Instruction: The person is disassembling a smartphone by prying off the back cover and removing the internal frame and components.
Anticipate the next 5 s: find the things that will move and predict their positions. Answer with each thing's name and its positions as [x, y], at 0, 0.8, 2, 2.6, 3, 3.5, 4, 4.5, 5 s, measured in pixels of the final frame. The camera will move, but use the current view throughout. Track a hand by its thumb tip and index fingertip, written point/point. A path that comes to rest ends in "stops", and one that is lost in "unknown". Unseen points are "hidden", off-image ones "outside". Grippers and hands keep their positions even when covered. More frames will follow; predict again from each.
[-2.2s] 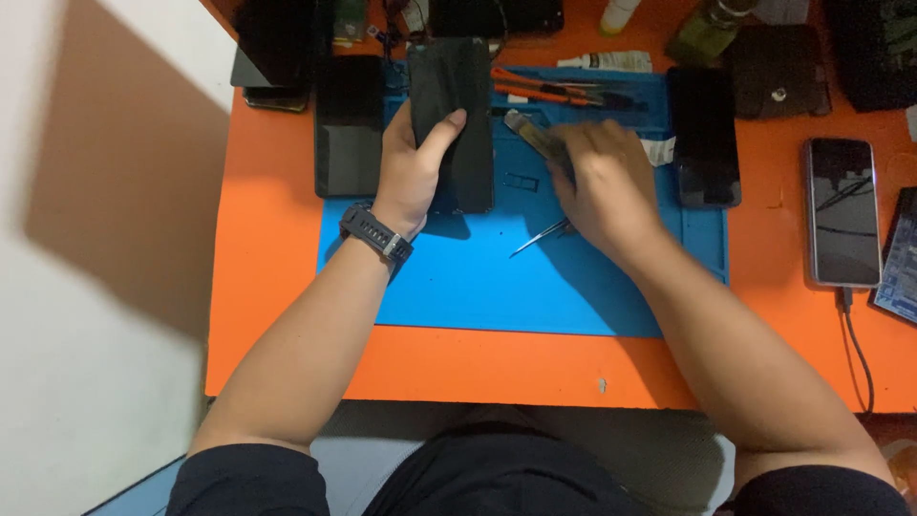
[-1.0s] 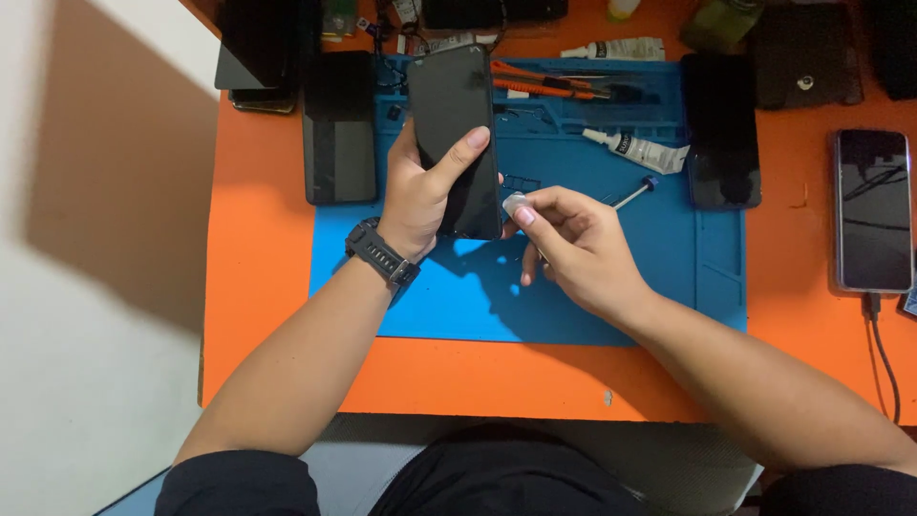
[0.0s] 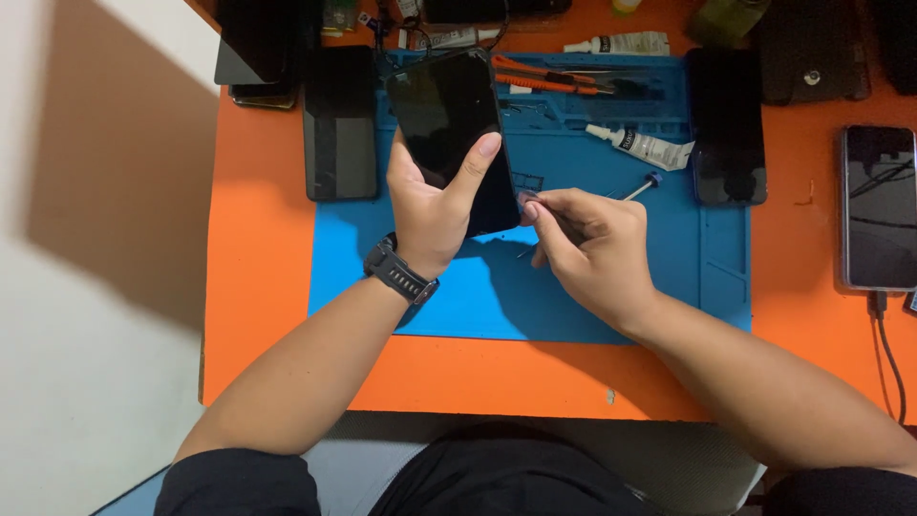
black smartphone: [456, 143] [460, 145] [487, 160] [530, 185] [534, 186] [532, 190] [532, 190] [529, 188] [534, 183]
flat metal pry tool: [556, 221] [559, 225] [574, 198] [623, 154] [625, 155] [627, 147] [619, 149] [619, 145] [629, 144]
left hand: [487, 140]/[448, 101] [494, 143]/[459, 102] [522, 162]/[490, 129] [561, 194]/[534, 160] [564, 195]/[537, 159] [568, 189]/[543, 149] [562, 194]/[538, 159] [563, 186]/[537, 155] [561, 243]/[516, 129]
right hand: [530, 205]/[522, 202] [530, 212]/[521, 213] [549, 180]/[540, 189] [600, 141]/[584, 156] [604, 138]/[590, 152] [604, 128]/[594, 140] [600, 136]/[591, 137] [603, 137]/[588, 150] [603, 148]/[587, 157]

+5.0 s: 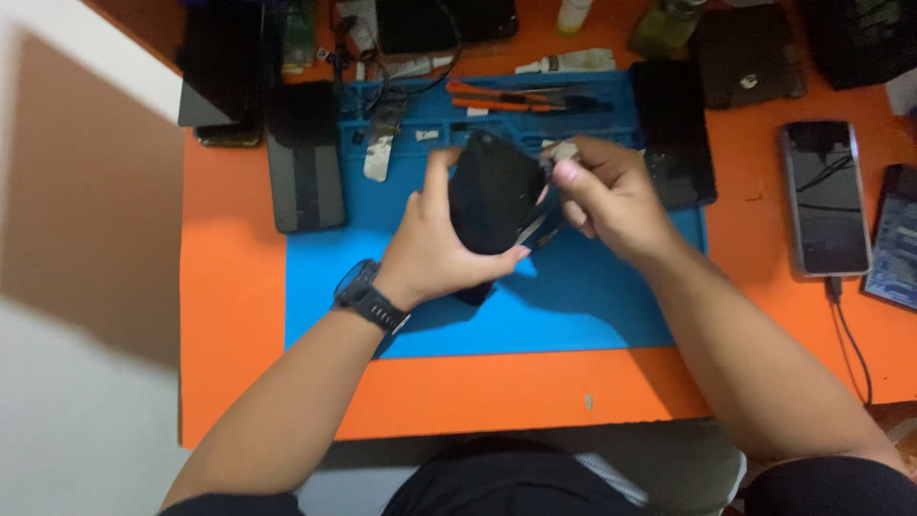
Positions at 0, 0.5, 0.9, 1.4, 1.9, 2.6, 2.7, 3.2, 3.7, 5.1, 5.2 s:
black smartphone: [491, 208] [466, 201] [456, 196] [463, 204] [464, 203] [473, 207] [473, 208] [469, 208] [473, 213] [463, 225] [464, 225]
flat metal pry tool: [580, 163] [558, 184] [554, 194] [547, 201] [548, 194] [552, 188] [550, 186] [552, 189] [551, 194] stops
left hand: [523, 263]/[470, 158] [496, 233]/[470, 136] [487, 225]/[462, 145] [490, 235]/[467, 160] [494, 234]/[467, 159] [498, 238]/[475, 162] [499, 240]/[480, 164] [497, 240]/[479, 161] [498, 243]/[482, 171] [488, 265]/[477, 190] [487, 264]/[477, 189]
right hand: [557, 169]/[543, 178] [553, 170]/[538, 169] [529, 178]/[519, 185] [525, 185]/[519, 187] [525, 179]/[519, 178] [530, 172]/[523, 172] [530, 170]/[522, 172] [528, 175]/[517, 172] [523, 175]/[517, 166] [521, 186]/[507, 182] [521, 186]/[507, 180]

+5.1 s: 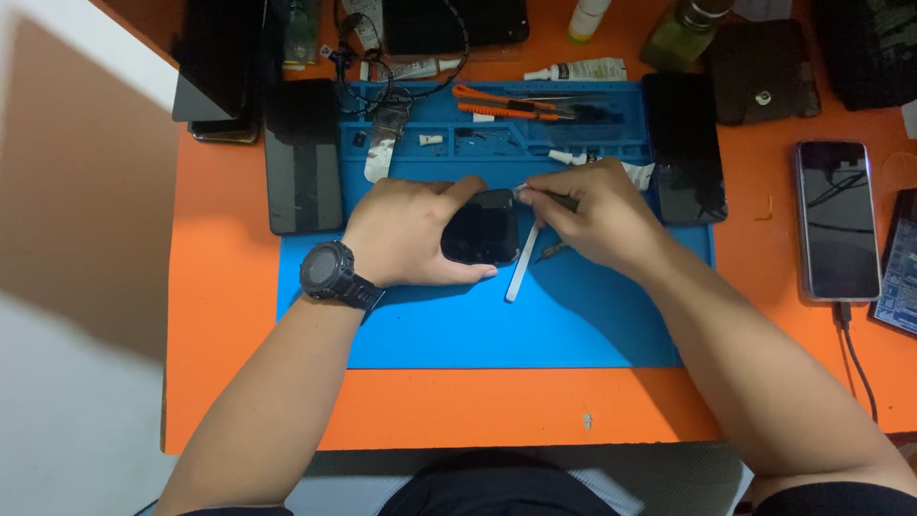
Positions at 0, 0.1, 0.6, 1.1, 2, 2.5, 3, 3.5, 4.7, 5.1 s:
black smartphone: [466, 229] [467, 229] [468, 230] [465, 234] [469, 241] [474, 255] [473, 253] [479, 243] [484, 236] [487, 240]
flat metal pry tool: [552, 198] [552, 198] [553, 200] [551, 196] [556, 208] [546, 211] [527, 208] [537, 208] stops
left hand: [490, 271]/[481, 193] [489, 271]/[481, 192] [488, 274]/[482, 195] [488, 275]/[482, 197] [482, 285]/[484, 205] [485, 294]/[485, 199] [491, 300]/[495, 195] [491, 286]/[485, 206] [490, 272]/[506, 194] [488, 273]/[513, 195]
right hand: [528, 191]/[513, 186] [527, 191]/[513, 184] [528, 192]/[510, 183] [526, 195]/[510, 189] [525, 196]/[508, 188] [518, 207]/[520, 208] [505, 214]/[507, 208] [513, 201]/[520, 200] [512, 217]/[527, 202] [511, 217]/[523, 197]

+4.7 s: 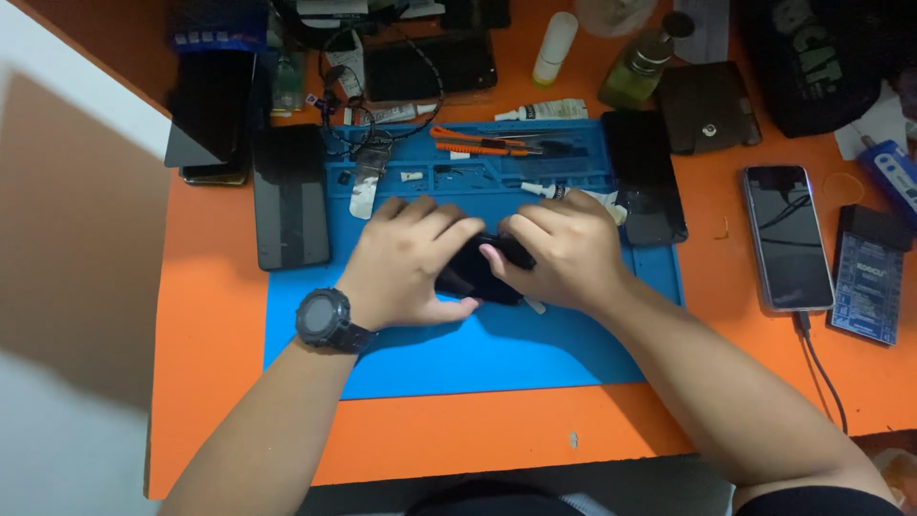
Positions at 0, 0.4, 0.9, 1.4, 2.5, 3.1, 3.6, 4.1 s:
black smartphone: [466, 267] [469, 270] [464, 271] [451, 256] [421, 224] [420, 215] [434, 225] [454, 235]
flat metal pry tool: [516, 247] [514, 243] [527, 241] [548, 264] [512, 255] [502, 252] [510, 253] [524, 227]
left hand: [473, 300]/[484, 227] [471, 301]/[491, 227] [472, 301]/[487, 233] [473, 285]/[469, 221] [459, 243]/[371, 144] [467, 243]/[368, 141] [476, 258]/[393, 136] [489, 268]/[426, 156]
right hand: [491, 247]/[504, 234] [490, 248]/[500, 229] [491, 257]/[507, 221] [498, 275]/[494, 215] [491, 289]/[480, 230] [487, 245]/[470, 234] [481, 243]/[476, 235] [502, 215]/[501, 210]

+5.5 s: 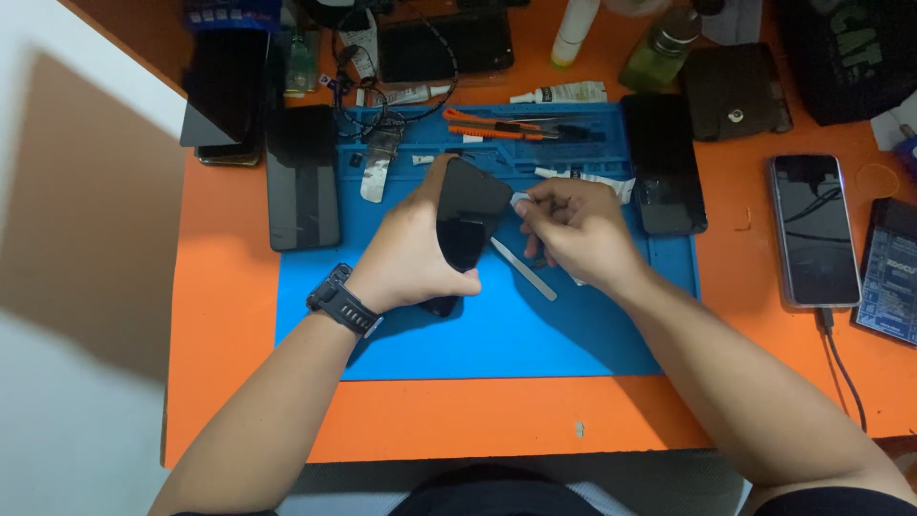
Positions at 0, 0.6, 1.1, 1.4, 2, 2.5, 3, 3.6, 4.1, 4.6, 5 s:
black smartphone: [463, 229] [464, 228] [461, 229] [456, 232] [454, 226] [457, 229] [457, 233] [424, 207] [424, 206] [433, 204] [436, 213]
flat metal pry tool: [545, 211] [542, 201] [544, 203] [540, 207] [540, 198] [544, 199] [541, 206] [546, 230] [505, 274] [515, 270] [498, 274]
left hand: [476, 274]/[473, 178] [491, 262]/[472, 178] [484, 270]/[475, 189] [471, 276]/[469, 170] [471, 273]/[457, 152] [474, 271]/[459, 155] [473, 277]/[467, 175] [456, 235]/[403, 129] [440, 223]/[385, 147] [476, 240]/[386, 134] [481, 254]/[387, 130]
right hand: [524, 205]/[520, 205] [519, 193]/[516, 195] [523, 197]/[521, 197] [522, 201]/[517, 203] [523, 197]/[517, 200] [524, 194]/[518, 218] [519, 201]/[522, 237] [487, 248]/[489, 196] [471, 274]/[448, 236] [496, 276]/[460, 230] [487, 291]/[455, 232]

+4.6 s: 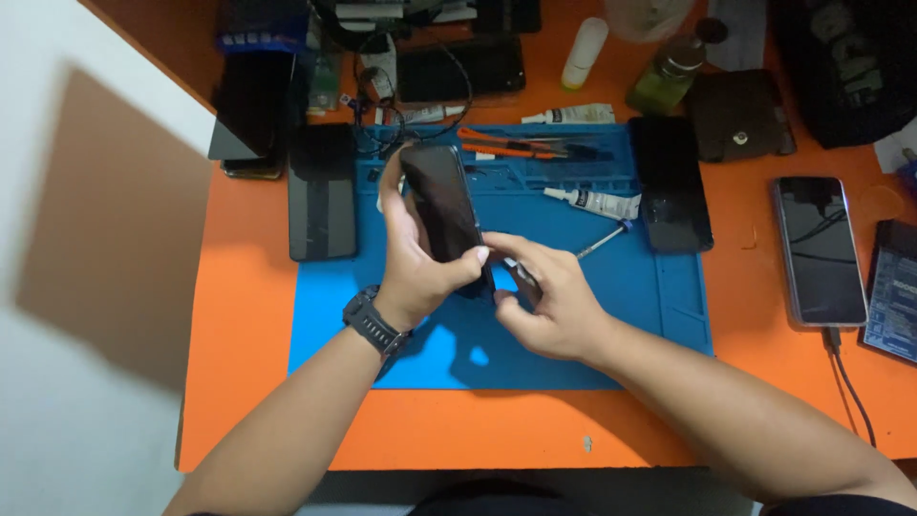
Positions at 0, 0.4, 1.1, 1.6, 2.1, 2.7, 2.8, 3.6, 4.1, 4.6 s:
black smartphone: [446, 218] [448, 227] [451, 217] [433, 209] [414, 208] [408, 216] [411, 216] [427, 209] [394, 200] [398, 207]
flat metal pry tool: [524, 282] [508, 286] [508, 290] [527, 274] [520, 264] [515, 270] [517, 270] [533, 288] [521, 260] [513, 264]
left hand: [487, 253]/[402, 151] [491, 267]/[404, 148] [489, 259]/[416, 143] [467, 239]/[411, 160] [459, 224]/[380, 177] [464, 225]/[355, 176] [464, 224]/[358, 174] [461, 221]/[407, 181] [436, 200]/[361, 167] [437, 197]/[360, 164]
right hand: [506, 288]/[471, 243] [496, 303]/[466, 246] [495, 303]/[464, 249] [520, 260]/[486, 267] [513, 248]/[482, 242] [502, 260]/[482, 239] [500, 259]/[480, 238] [503, 289]/[496, 253] [509, 249]/[500, 247] [496, 254]/[483, 258]

